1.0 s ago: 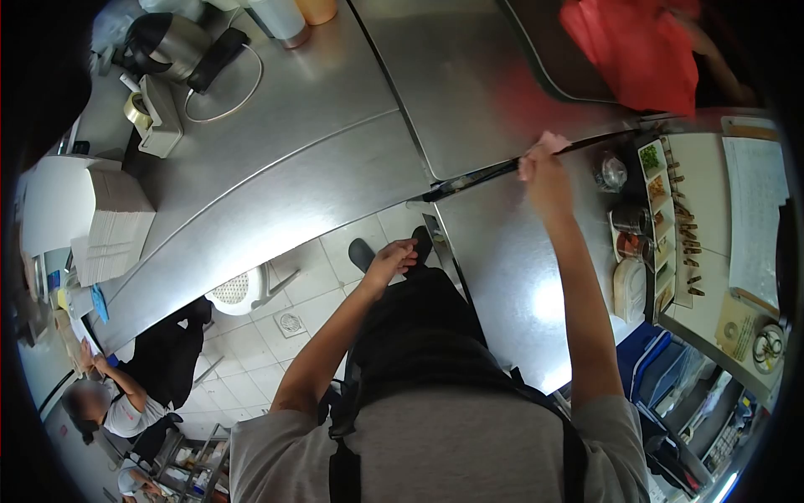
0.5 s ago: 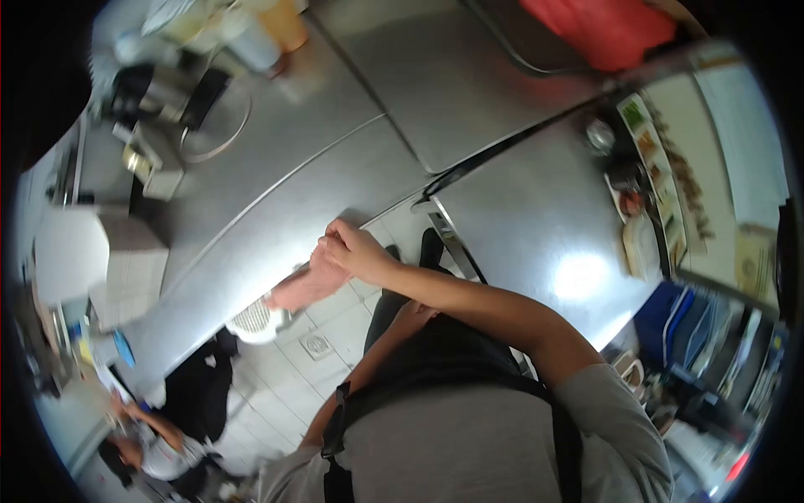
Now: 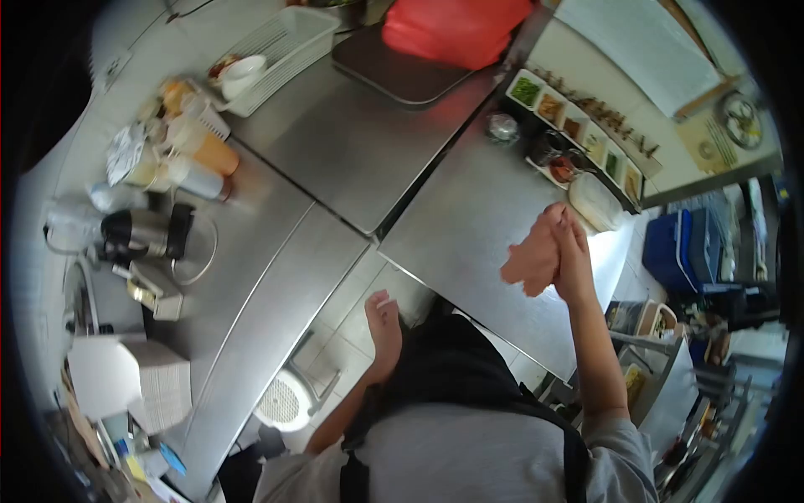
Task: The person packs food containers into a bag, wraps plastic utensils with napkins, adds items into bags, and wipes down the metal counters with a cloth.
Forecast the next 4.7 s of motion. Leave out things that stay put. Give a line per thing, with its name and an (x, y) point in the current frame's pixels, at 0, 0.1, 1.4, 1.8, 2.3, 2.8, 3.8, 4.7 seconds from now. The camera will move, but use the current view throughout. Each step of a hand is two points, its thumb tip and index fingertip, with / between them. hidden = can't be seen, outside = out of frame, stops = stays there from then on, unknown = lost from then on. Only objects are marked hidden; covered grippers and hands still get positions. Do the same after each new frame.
pink cloth: (533, 257) (481, 231) (510, 235) (510, 235) (510, 235) (510, 235) (510, 235) (516, 225)
string of wooden clothespins: (601, 113) (601, 113) (601, 113) (597, 105) (599, 108) (598, 98) (617, 100) (611, 112)
left hand: (397, 305)/(389, 293) (396, 291)/(391, 284) (419, 292)/(417, 286) (421, 215)/(416, 198) (495, 68)/(488, 69) (501, 70)/(507, 82) (534, 49)/(541, 49) (524, 247)/(535, 227)
right hand: (541, 217)/(534, 223) (483, 207)/(481, 211) (632, 128)/(628, 118) (647, 151)/(646, 131) (655, 154)/(659, 154) (666, 137)/(669, 133) (673, 177)/(673, 175) (618, 273)/(608, 276)

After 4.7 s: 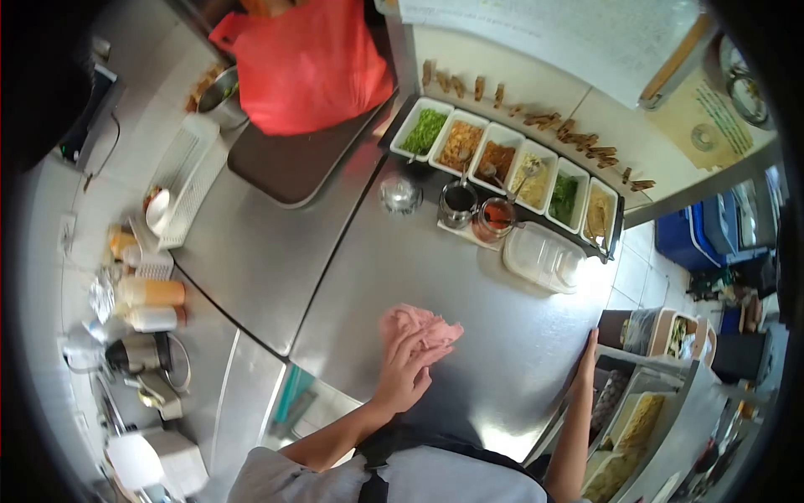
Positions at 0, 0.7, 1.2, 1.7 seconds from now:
pink cloth: (420, 331) (429, 351) (401, 377) (352, 245)
stainless steel prep table: (459, 302) (452, 294) (437, 302) (437, 302)
left hand: (424, 362)/(434, 339) (462, 386)/(465, 366) outside outside
right hand: (595, 329)/(588, 326) (589, 344)/(587, 335) (453, 423)/(442, 407) (348, 242)/(342, 221)

